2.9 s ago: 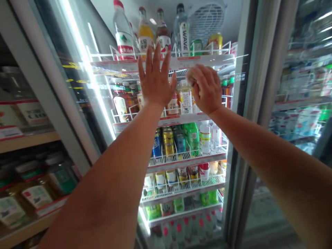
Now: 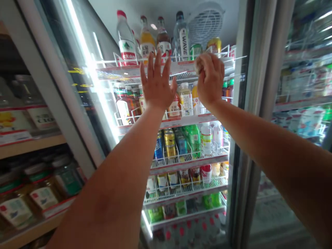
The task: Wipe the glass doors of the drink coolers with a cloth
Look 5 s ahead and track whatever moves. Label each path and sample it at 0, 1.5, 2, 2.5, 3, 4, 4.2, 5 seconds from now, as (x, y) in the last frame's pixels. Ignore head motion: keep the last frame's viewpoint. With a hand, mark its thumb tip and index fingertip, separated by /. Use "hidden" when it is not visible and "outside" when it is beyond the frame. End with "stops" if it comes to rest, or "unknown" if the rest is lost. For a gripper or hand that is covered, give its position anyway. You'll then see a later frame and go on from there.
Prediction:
crumpled beige patterned cloth: (200, 66) (190, 77) (185, 79) (196, 73) (193, 75) (188, 82) (192, 79) (186, 86)
right hand: (205, 69)/(197, 56) (194, 83)/(183, 73) (191, 85)/(182, 76) (199, 78)/(189, 69) (198, 78)/(190, 70) (191, 84)/(185, 77) (193, 83)/(187, 76) (189, 88)/(181, 80)

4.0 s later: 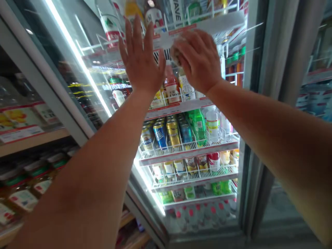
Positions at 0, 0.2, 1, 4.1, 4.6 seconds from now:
crumpled beige patterned cloth: (178, 53) (182, 48) (175, 59) (193, 55) (191, 56)
right hand: (182, 55)/(174, 47) (184, 52)/(177, 44) (180, 61)/(169, 52) (187, 61)/(188, 45) (189, 61)/(187, 43)

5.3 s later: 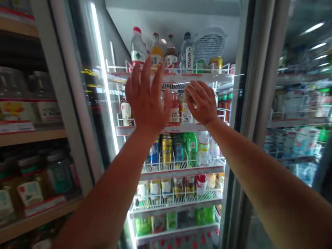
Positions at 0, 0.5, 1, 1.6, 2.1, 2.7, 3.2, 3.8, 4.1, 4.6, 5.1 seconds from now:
crumpled beige patterned cloth: (190, 95) (201, 86) (195, 92) (200, 91) (180, 91) (171, 81) (169, 87) (170, 85) (154, 61) (162, 77) (167, 88)
left hand: (170, 93)/(165, 67) (173, 93)/(168, 73) (173, 93)/(169, 72) (170, 91)/(168, 72) (170, 91)/(167, 71) (176, 100)/(173, 93) (166, 95)/(171, 85) (171, 94)/(175, 90) (166, 80)/(168, 65) (162, 90)/(172, 77) (158, 94)/(170, 89)
right hand: (190, 98)/(186, 86) (203, 91)/(199, 80) (197, 96)/(193, 85) (198, 99)/(193, 86) (186, 94)/(177, 78) (182, 99)/(179, 93) (190, 97)/(184, 84) stops

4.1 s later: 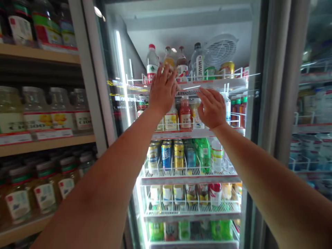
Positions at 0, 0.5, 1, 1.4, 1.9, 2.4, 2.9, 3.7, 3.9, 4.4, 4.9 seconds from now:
crumpled beige patterned cloth: (168, 73) (175, 87) (179, 97) (179, 98) (165, 87) (162, 85) (163, 96) (197, 108) (200, 95) (197, 98) (173, 99)
left hand: (178, 89)/(180, 75) (176, 99)/(185, 86) (172, 103)/(182, 97) (172, 106)/(184, 100) (166, 101)/(176, 93) (160, 100)/(170, 90) (157, 104)/(168, 95) (195, 104)/(196, 87) (183, 104)/(186, 90) (149, 98)/(149, 82) (149, 97)/(149, 82)
right hand: (202, 105)/(195, 93) (201, 105)/(195, 93) (202, 105)/(195, 93) (201, 105)/(196, 93) (202, 105)/(196, 93) (202, 105)/(195, 92) (202, 106)/(196, 93) (193, 115)/(189, 97) (200, 107)/(195, 92) (193, 106)/(190, 96) (172, 100)/(168, 84)

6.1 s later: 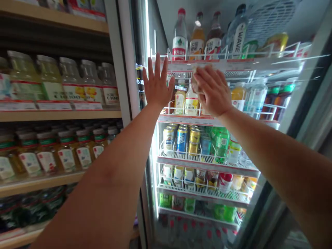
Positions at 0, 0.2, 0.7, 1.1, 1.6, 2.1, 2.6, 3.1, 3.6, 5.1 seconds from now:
crumpled beige patterned cloth: (198, 82) (194, 89) (206, 78) (214, 74) (198, 88) (207, 82) (193, 97) (197, 89) (197, 92) (213, 94)
right hand: (198, 92)/(192, 76) (193, 97)/(189, 81) (206, 89)/(203, 69) (208, 86)/(206, 65) (199, 95)/(192, 81) (202, 93)/(196, 78) (194, 102)/(186, 91) (197, 98)/(189, 85) (195, 100)/(189, 90) (214, 104)/(208, 91)

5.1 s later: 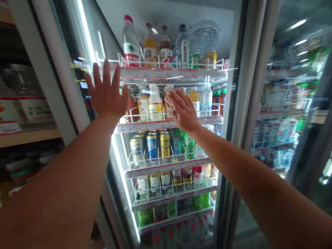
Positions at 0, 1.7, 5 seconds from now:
crumpled beige patterned cloth: (170, 100) (264, 124) hidden
right hand: (173, 110)/(165, 98) (268, 132)/(261, 126) unknown

